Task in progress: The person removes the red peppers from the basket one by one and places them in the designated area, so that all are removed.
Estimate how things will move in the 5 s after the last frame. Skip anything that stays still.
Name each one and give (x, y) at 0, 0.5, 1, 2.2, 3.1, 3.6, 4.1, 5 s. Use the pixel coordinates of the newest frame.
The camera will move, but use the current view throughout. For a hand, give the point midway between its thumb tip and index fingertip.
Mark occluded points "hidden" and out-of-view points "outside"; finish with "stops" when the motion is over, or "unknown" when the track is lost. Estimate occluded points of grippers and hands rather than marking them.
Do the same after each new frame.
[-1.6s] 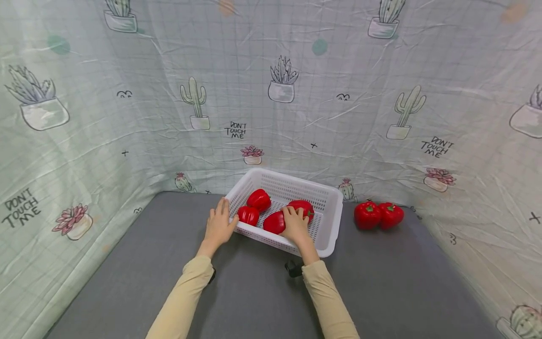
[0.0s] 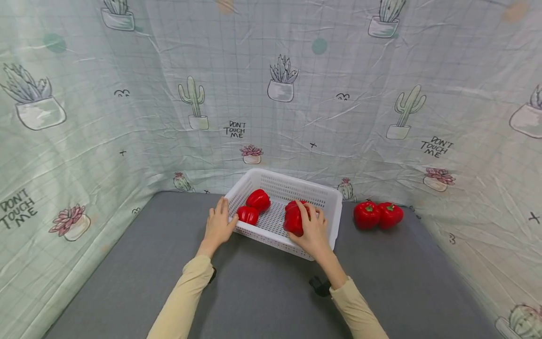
red bell pepper: (295, 221) (307, 227) (320, 229) (351, 229) (371, 230) (375, 232) stops
right hand: (291, 218) (301, 227) (313, 231) (349, 232) (367, 232) (370, 233) stops

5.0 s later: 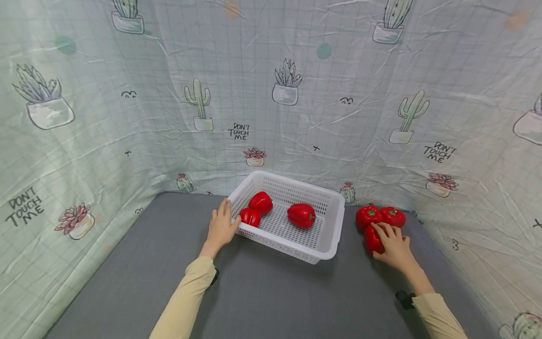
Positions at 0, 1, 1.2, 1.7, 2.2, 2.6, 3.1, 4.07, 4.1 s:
right hand: (372, 240) (373, 239) (373, 239) (365, 238) (352, 225) (340, 211) (320, 191) (295, 179) (295, 179)

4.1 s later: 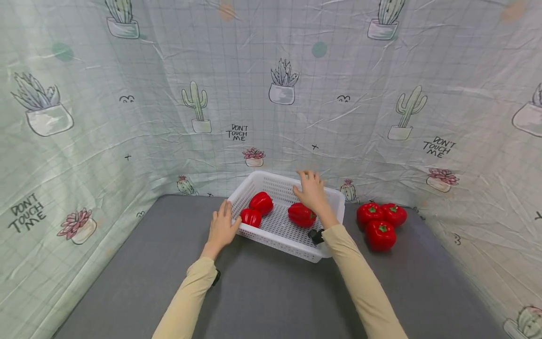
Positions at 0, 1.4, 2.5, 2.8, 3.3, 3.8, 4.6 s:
red bell pepper: (302, 215) (302, 215) (301, 215) (300, 214) (296, 208) (291, 201) (296, 197)
right hand: (293, 179) (295, 207) (299, 212) (299, 211) (295, 206) (290, 201) (294, 198)

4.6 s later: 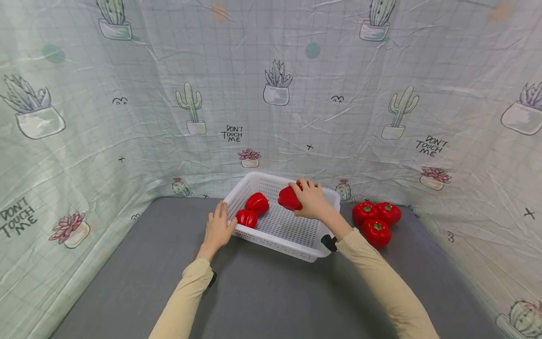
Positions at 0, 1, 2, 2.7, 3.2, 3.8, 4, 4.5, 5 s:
red bell pepper: (291, 198) (318, 215) (345, 226) (369, 234) (392, 238) (406, 237) (408, 235) (407, 231) (405, 230)
right hand: (290, 198) (316, 215) (342, 226) (369, 233) (389, 236) (406, 232) (407, 230) (407, 225) (404, 225)

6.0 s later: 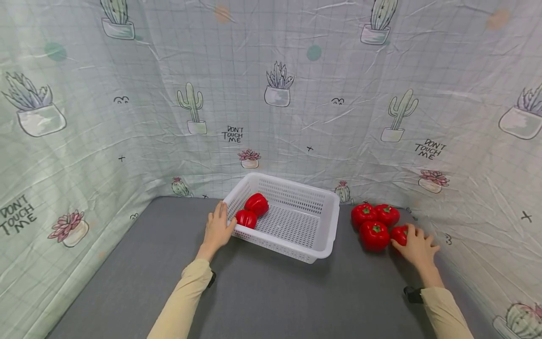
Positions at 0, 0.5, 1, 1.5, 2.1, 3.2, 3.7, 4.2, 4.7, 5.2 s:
right hand: (400, 236) (403, 241) (400, 240) (398, 238) (400, 237) (360, 215) (327, 197) (291, 180) (271, 179) (260, 190)

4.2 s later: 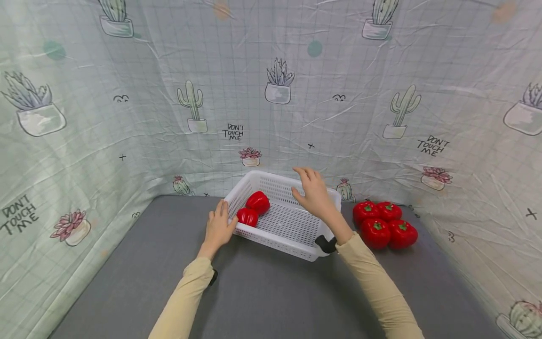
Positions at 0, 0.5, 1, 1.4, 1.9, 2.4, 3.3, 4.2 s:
red bell pepper: (257, 202) (257, 202) (257, 202) (257, 202) (259, 205) (262, 208) (271, 208) (273, 200)
right hand: (292, 178) (272, 177) (261, 188) (256, 201) (259, 208) (262, 209) (270, 208) (271, 200)

